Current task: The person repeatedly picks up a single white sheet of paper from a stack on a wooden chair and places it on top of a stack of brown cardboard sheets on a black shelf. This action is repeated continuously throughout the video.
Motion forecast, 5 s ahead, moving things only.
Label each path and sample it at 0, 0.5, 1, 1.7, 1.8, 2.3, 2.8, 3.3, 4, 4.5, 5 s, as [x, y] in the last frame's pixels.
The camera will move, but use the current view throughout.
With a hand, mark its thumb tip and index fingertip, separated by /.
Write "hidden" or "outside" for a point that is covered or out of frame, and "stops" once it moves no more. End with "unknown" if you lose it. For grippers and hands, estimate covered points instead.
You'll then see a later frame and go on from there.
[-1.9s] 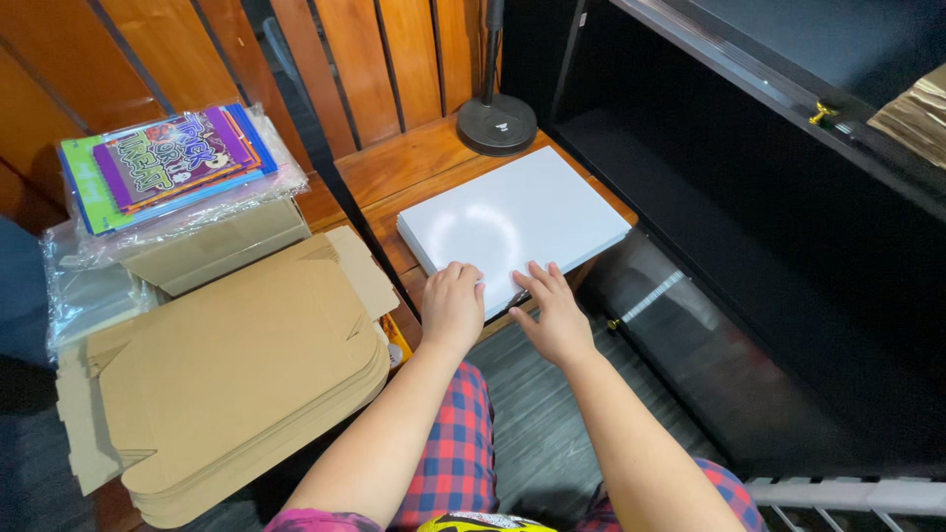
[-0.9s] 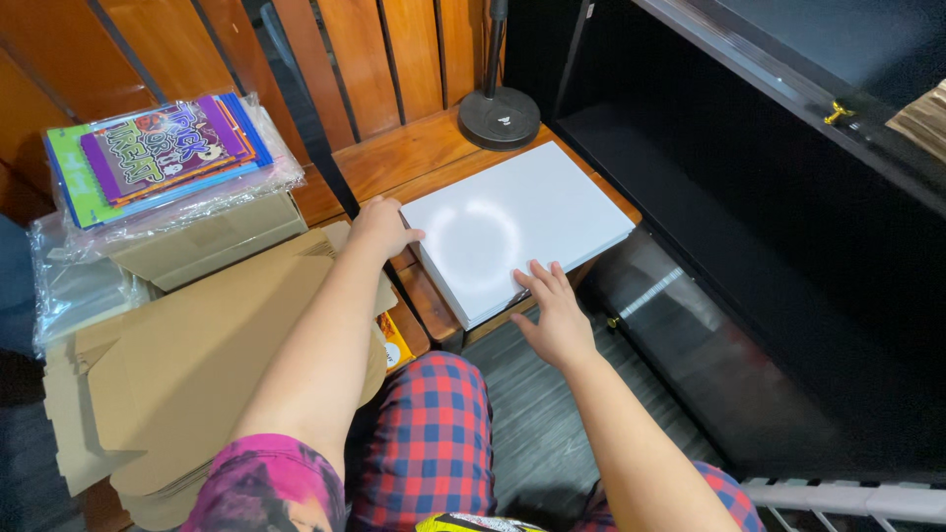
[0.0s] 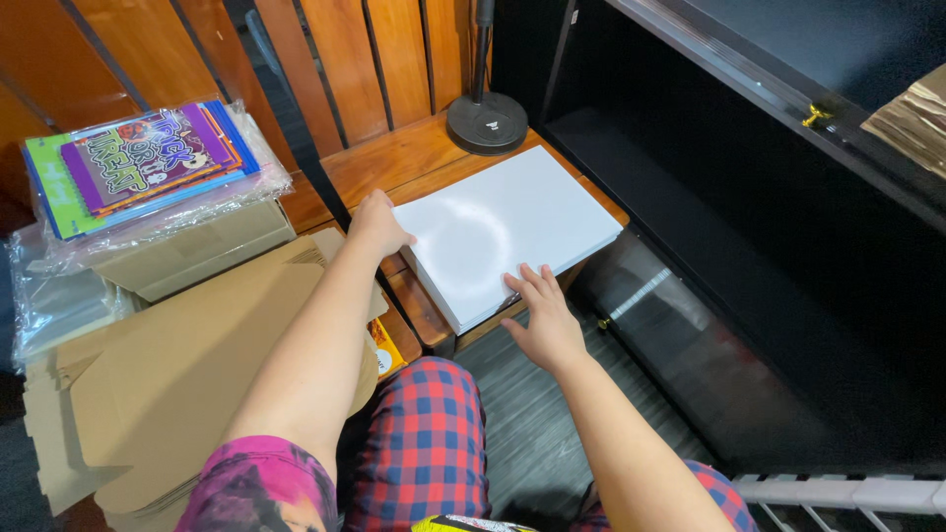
white paper sheet: [506, 226] [506, 225] [507, 226] [510, 220] [509, 219] [506, 231] [502, 246] [502, 246] [506, 246] [507, 245] [541, 215]
left hand: [416, 246]/[389, 210] [395, 214]/[387, 197] [405, 208]/[394, 196] [414, 229]/[394, 213] [413, 232]/[394, 215] [418, 265]/[394, 248] [447, 320]/[417, 305] [444, 304]/[420, 299] [452, 297]/[429, 291] [452, 298]/[430, 288] [469, 247]/[451, 224]
right hand: [502, 325]/[506, 282] [503, 325]/[506, 281] [502, 326]/[507, 281] [518, 295]/[551, 281] [516, 295]/[551, 281] [533, 303]/[564, 281] [566, 297]/[575, 277] [561, 305]/[573, 301] [562, 313]/[567, 305] [563, 312]/[567, 303] [606, 276]/[612, 256]

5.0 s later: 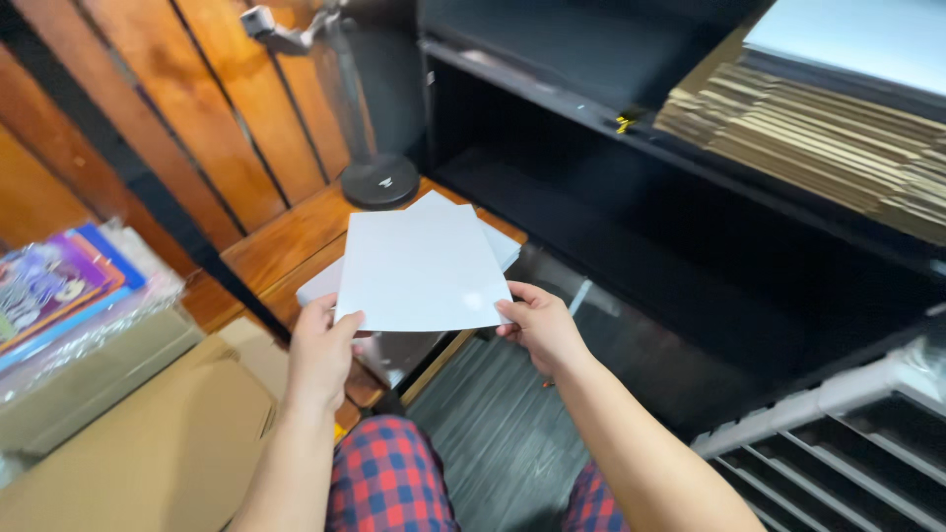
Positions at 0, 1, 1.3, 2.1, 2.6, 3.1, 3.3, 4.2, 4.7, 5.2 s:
white paper sheet: [421, 266] outside outside [878, 7] [860, 30] [863, 35] [866, 34] [870, 34] [853, 55] [853, 55]
left hand: [363, 311]/[345, 295] [699, 27]/outside [793, 5]/outside [782, 33]/outside [774, 40]/[770, 13] [773, 35]/[763, 18] [771, 35]/[757, 19] [770, 33]/[754, 11] [708, 123]/[706, 104] [418, 334]/[410, 320]
right hand: [496, 303]/[499, 283] outside outside outside outside outside outside outside outside [637, 262]/[639, 252]

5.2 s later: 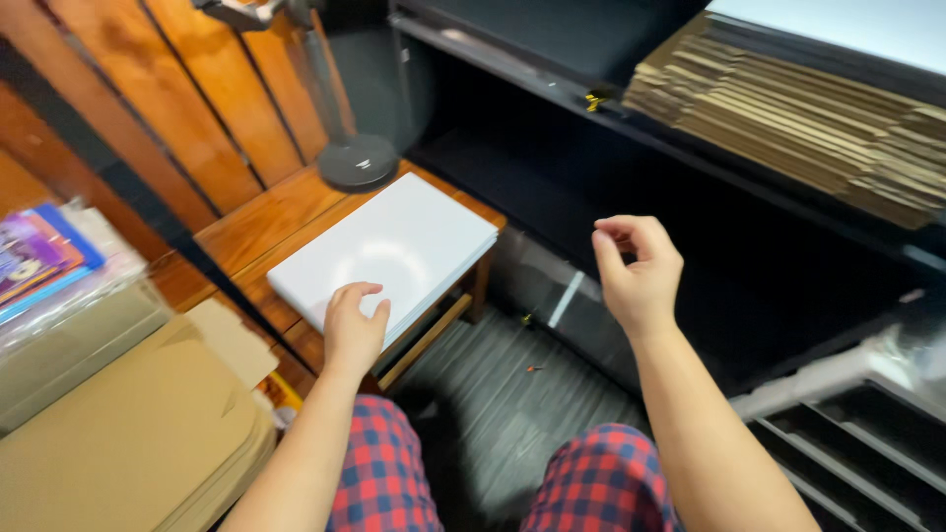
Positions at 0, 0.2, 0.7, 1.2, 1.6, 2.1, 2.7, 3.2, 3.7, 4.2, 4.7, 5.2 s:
white paper sheet: [387, 254] [387, 254] [387, 254] [387, 254] [387, 254] [387, 254] [369, 256] [375, 253] [363, 258] [354, 278] [356, 271] [354, 270]
left hand: [386, 303]/[379, 289] [385, 329]/[374, 310] [386, 335]/[368, 312] [383, 335]/[366, 313] [338, 294]/[330, 289] [270, 283]/[272, 279] [272, 282]/[270, 274] [286, 258]/[277, 255] [291, 281]/[274, 274] [315, 349]/[290, 336] [332, 355]/[301, 348] [334, 339]/[304, 319]
right hand: [599, 233]/[600, 222] [508, 270]/[504, 261] [398, 339]/[389, 311] [399, 358]/[388, 313] [400, 360]/[388, 313] [399, 361]/[388, 313] [387, 358]/[386, 314] [390, 348]/[388, 312] [400, 326]/[438, 302] [437, 322]/[443, 285] [450, 303]/[454, 283] [442, 314]/[451, 291]

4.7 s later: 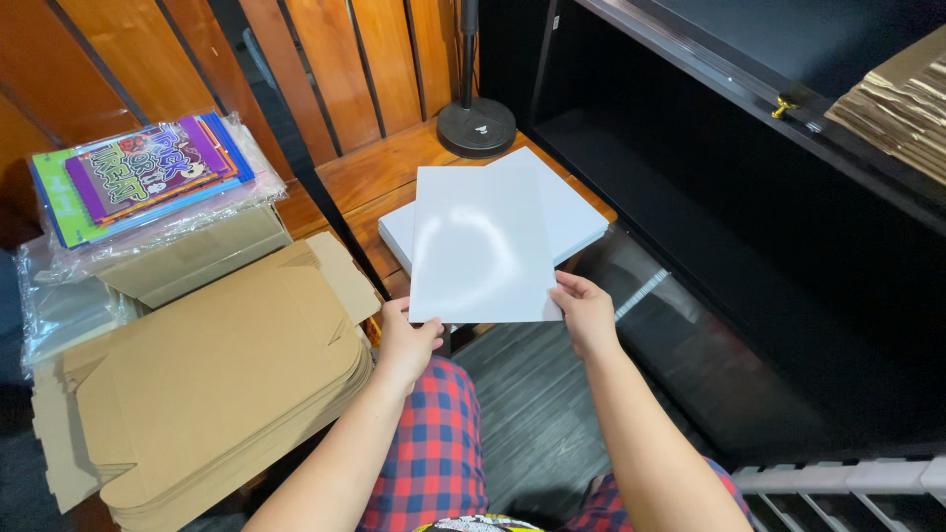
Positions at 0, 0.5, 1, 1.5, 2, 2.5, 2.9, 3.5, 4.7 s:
white paper sheet: [482, 241] [481, 241] [481, 239] [481, 239] [496, 217] [644, 54] outside outside outside
left hand: [437, 317]/[406, 303] [439, 301]/[412, 276] [437, 301]/[408, 274] [437, 297]/[411, 270] [455, 263]/[419, 227] [588, 132]/[568, 52] outside outside outside
right hand: [552, 290]/[558, 271] [545, 301]/[554, 278] [542, 301]/[551, 285] [546, 299]/[555, 280] [578, 269]/[590, 243] [824, 139]/[851, 91] outside outside outside

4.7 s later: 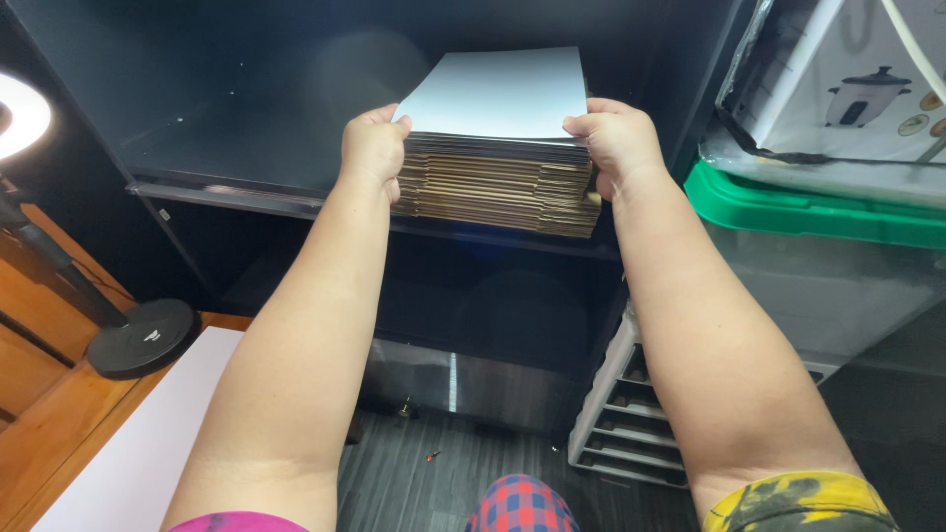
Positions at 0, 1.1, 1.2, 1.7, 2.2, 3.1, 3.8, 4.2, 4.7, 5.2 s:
left hand: [407, 119]/[398, 105] [399, 122]/[391, 111] [406, 127]/[403, 97] [468, 182]/[462, 123] [415, 242]/[395, 188] [219, 509]/[207, 488] [218, 509]/[207, 492] [220, 510]/[207, 492] [183, 470]/[161, 461] [100, 514]/[62, 515]
right hand: [563, 126]/[566, 106] [570, 132]/[603, 137] [563, 131]/[573, 105] [532, 183]/[541, 128] [522, 204]/[538, 142] [332, 442]/[316, 428] outside/[223, 488] outside/[222, 488] [247, 506]/[250, 473] [217, 521]/[257, 475]

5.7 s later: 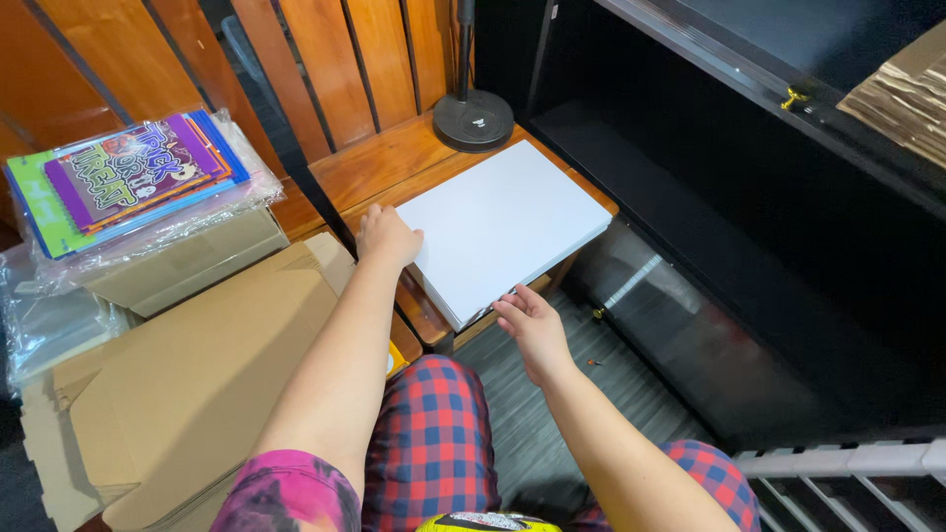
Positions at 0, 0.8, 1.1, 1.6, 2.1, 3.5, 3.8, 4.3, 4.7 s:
white paper sheet: [500, 225] [492, 226] [494, 223] [494, 227] [494, 227] [492, 225] [503, 214] [606, 101] outside
left hand: [419, 232]/[392, 216] [420, 253]/[392, 240] [436, 274]/[400, 262] [442, 293]/[410, 282] [451, 299]/[413, 289] [444, 289]/[410, 267] [445, 268]/[407, 243] [516, 201]/[465, 156] [772, 61]/outside
right hand: [496, 305]/[520, 291] [514, 306]/[538, 281] [521, 308]/[550, 275] [545, 299]/[564, 270] [553, 295]/[566, 267] [548, 292]/[554, 277] [567, 276]/[572, 262] [712, 190]/[717, 169] outside

